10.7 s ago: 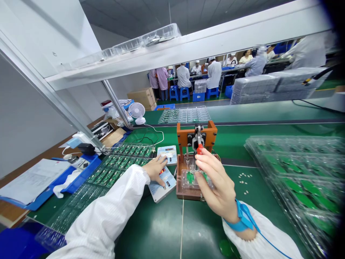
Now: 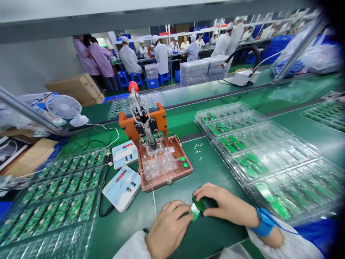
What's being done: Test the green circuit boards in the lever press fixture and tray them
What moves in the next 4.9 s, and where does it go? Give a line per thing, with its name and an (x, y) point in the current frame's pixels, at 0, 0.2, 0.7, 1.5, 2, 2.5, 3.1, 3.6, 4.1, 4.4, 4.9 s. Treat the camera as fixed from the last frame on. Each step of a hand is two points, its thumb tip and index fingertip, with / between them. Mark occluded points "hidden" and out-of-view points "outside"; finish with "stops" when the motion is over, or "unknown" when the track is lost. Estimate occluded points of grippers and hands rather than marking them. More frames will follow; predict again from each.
red-handled press lever: (133, 88) (133, 88) (133, 88) (133, 88) (133, 88) (133, 88) (116, 94) (143, 145) (149, 143) stops
green oval circuit board: (199, 204) (190, 186) (167, 164) (167, 164) (166, 164) (164, 166) stops
green oval circuit board: (194, 212) (191, 219) (190, 219) (153, 170) (153, 170) (150, 171) stops
left hand: (190, 220)/(196, 218) (193, 227)/(194, 224) (193, 230)/(192, 224) (153, 173)/(155, 170) (155, 174)/(155, 171) (197, 218)/(196, 205) (197, 217)/(194, 206) (197, 214)/(194, 206) (194, 207)/(186, 206) (175, 212)/(172, 207) (135, 184)/(129, 159)
right hand: (202, 215)/(197, 203) (192, 196)/(189, 187) (167, 170)/(166, 164) (168, 170)/(165, 165) (167, 169)/(165, 166) (175, 127)/(174, 119) (118, 86)/(93, 65) (155, 159)/(134, 155) (153, 164)/(142, 157) (154, 163)/(140, 154) (152, 167)/(142, 154)

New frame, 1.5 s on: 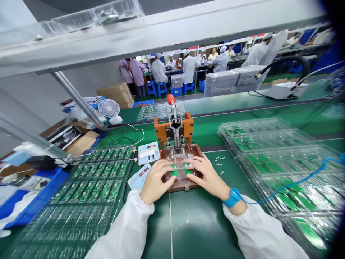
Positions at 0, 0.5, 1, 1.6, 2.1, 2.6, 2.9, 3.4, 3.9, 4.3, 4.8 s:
red-handled press lever: (171, 99) (171, 99) (171, 99) (173, 106) (177, 145) (179, 145) (179, 146) (178, 144) stops
left hand: (174, 174)/(175, 171) (175, 176)/(175, 173) (214, 231)/(214, 218) (214, 231)/(211, 219) (214, 228)/(211, 219) (211, 221)/(201, 217) (194, 215)/(190, 210) (155, 182)/(152, 157) (155, 184)/(154, 158) (149, 184)/(148, 157) (149, 189)/(149, 158)
right hand: (187, 175)/(185, 169) (187, 174)/(185, 170) (202, 135)/(201, 128) (174, 101)/(160, 87) (183, 160)/(172, 151) (178, 164)/(175, 155) (179, 163)/(174, 152) (178, 166)/(176, 152) stops

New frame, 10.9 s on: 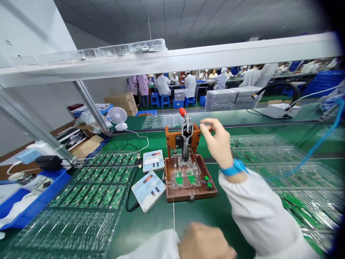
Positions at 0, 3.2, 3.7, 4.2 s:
green oval circuit board: (192, 179) outside hidden hidden
right hand: (201, 127)/(199, 127) outside/(340, 239) (280, 195)/(273, 192) (195, 233)/(201, 240)

